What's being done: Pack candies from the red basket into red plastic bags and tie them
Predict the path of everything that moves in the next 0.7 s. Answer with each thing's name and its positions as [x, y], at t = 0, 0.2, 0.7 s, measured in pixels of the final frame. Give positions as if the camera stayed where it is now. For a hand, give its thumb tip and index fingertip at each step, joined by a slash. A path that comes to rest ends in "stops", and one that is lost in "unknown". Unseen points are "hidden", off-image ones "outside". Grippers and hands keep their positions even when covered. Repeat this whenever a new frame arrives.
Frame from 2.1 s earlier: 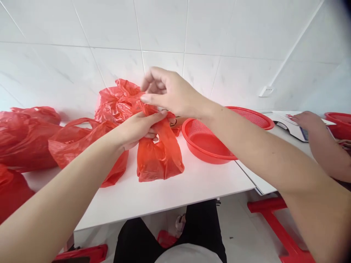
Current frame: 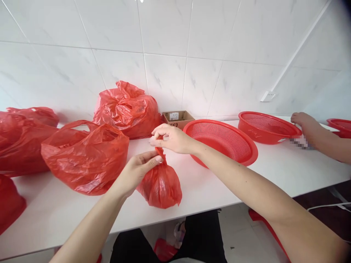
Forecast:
small red plastic bag: [161, 184] [164, 185] [163, 170]
left hand: [162, 156]/[165, 155] [164, 154]/[161, 165] [161, 158]/[162, 157]
right hand: [150, 143]/[158, 145] [151, 146]/[152, 144] [169, 160]/[168, 155]

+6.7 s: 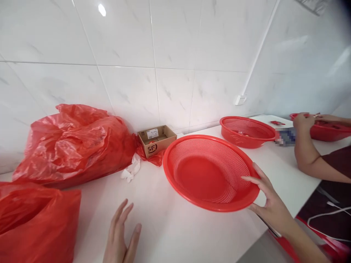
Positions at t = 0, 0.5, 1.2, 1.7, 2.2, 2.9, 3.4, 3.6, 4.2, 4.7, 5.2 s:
red plastic basket: [208, 172] [218, 170] [228, 157] [241, 142] stops
red plastic basket: [248, 131] [248, 131] [259, 113] [213, 163] [195, 168] stops
open red bag of spare bags: [37, 223] [37, 223] [37, 223] [37, 223] [37, 223] [16, 246] outside outside stops
small red plastic bag: hidden hidden hidden hidden hidden hidden [86, 170] [120, 192] [133, 222] [142, 257] outside
right hand: [243, 199]/[242, 177] [261, 154]/[246, 141] [268, 123]/[270, 125] [262, 177]/[260, 173] [201, 192]/[191, 174] outside [115, 138]/[122, 136] [134, 156]/[140, 152] [165, 217]/[181, 218] outside unknown

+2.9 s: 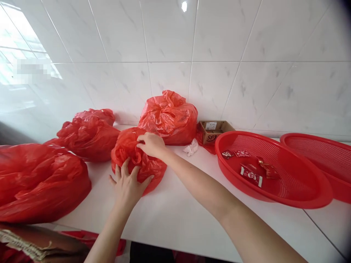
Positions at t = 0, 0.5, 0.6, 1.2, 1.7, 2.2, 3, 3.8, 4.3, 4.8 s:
open red bag of spare bags: [138, 159] [129, 139] [132, 141] stops
small red plastic bag: hidden [197, 131] [212, 152] [210, 176] [217, 198] [198, 203] [207, 219] [212, 216] [213, 212] [214, 210]
red candy packet with white ends: [251, 175] [251, 175] [251, 175] [251, 175] [251, 175] [251, 175] [247, 174] [221, 188] [224, 201] [224, 201]
plain red candy packet: hidden hidden hidden [261, 167] [261, 167] [261, 167] [261, 167] [261, 167] [245, 175] [227, 184]
left hand: [149, 174]/[139, 168] [137, 151]/[129, 147] [138, 149]/[128, 137] [175, 173]/[172, 164] [184, 187]/[178, 172] [173, 205]/[174, 204] [181, 197]/[178, 177] [194, 188]/[184, 175] [192, 189]/[179, 174] [191, 189]/[180, 174]
right hand: [139, 144]/[139, 143] [223, 115]/[223, 116] [231, 132]/[231, 131] [240, 184]/[252, 193] [209, 204]/[197, 198] unknown

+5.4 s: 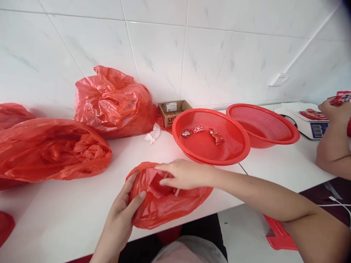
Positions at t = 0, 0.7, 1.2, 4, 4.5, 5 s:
small red plastic bag: [166, 199] [166, 196] [166, 195] hidden [150, 197] [134, 233]
bunch of small wrapped candies: [199, 131] [191, 135] hidden [159, 189] hidden hidden
left hand: [145, 187]/[137, 171] [136, 188]/[133, 174] [136, 187]/[131, 173] unknown
right hand: [161, 180]/[154, 170] [187, 135]/[187, 132] unknown

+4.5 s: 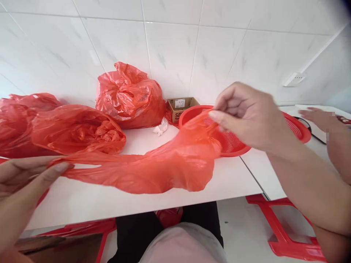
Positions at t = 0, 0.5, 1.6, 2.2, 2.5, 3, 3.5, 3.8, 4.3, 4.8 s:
small red plastic bag: [159, 167] [149, 176] [155, 163] [154, 156] [149, 176] [160, 182] [157, 170] [156, 165] [155, 173] [153, 170]
right hand: [210, 122]/[213, 120] [193, 114]/[200, 110] [154, 135]/[145, 131] [178, 120]/[181, 128] [157, 125]/[161, 132] [147, 144]/[142, 142] [161, 136]/[160, 125] [164, 150]/[163, 143] [151, 169]/[150, 146] [154, 166]/[147, 159]

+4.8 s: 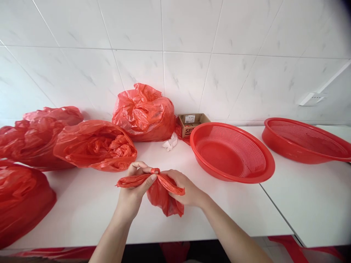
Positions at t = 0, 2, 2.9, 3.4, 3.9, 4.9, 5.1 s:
red plastic basket: [306, 142] [306, 142] [306, 142] [306, 142] [328, 136] outside [346, 131]

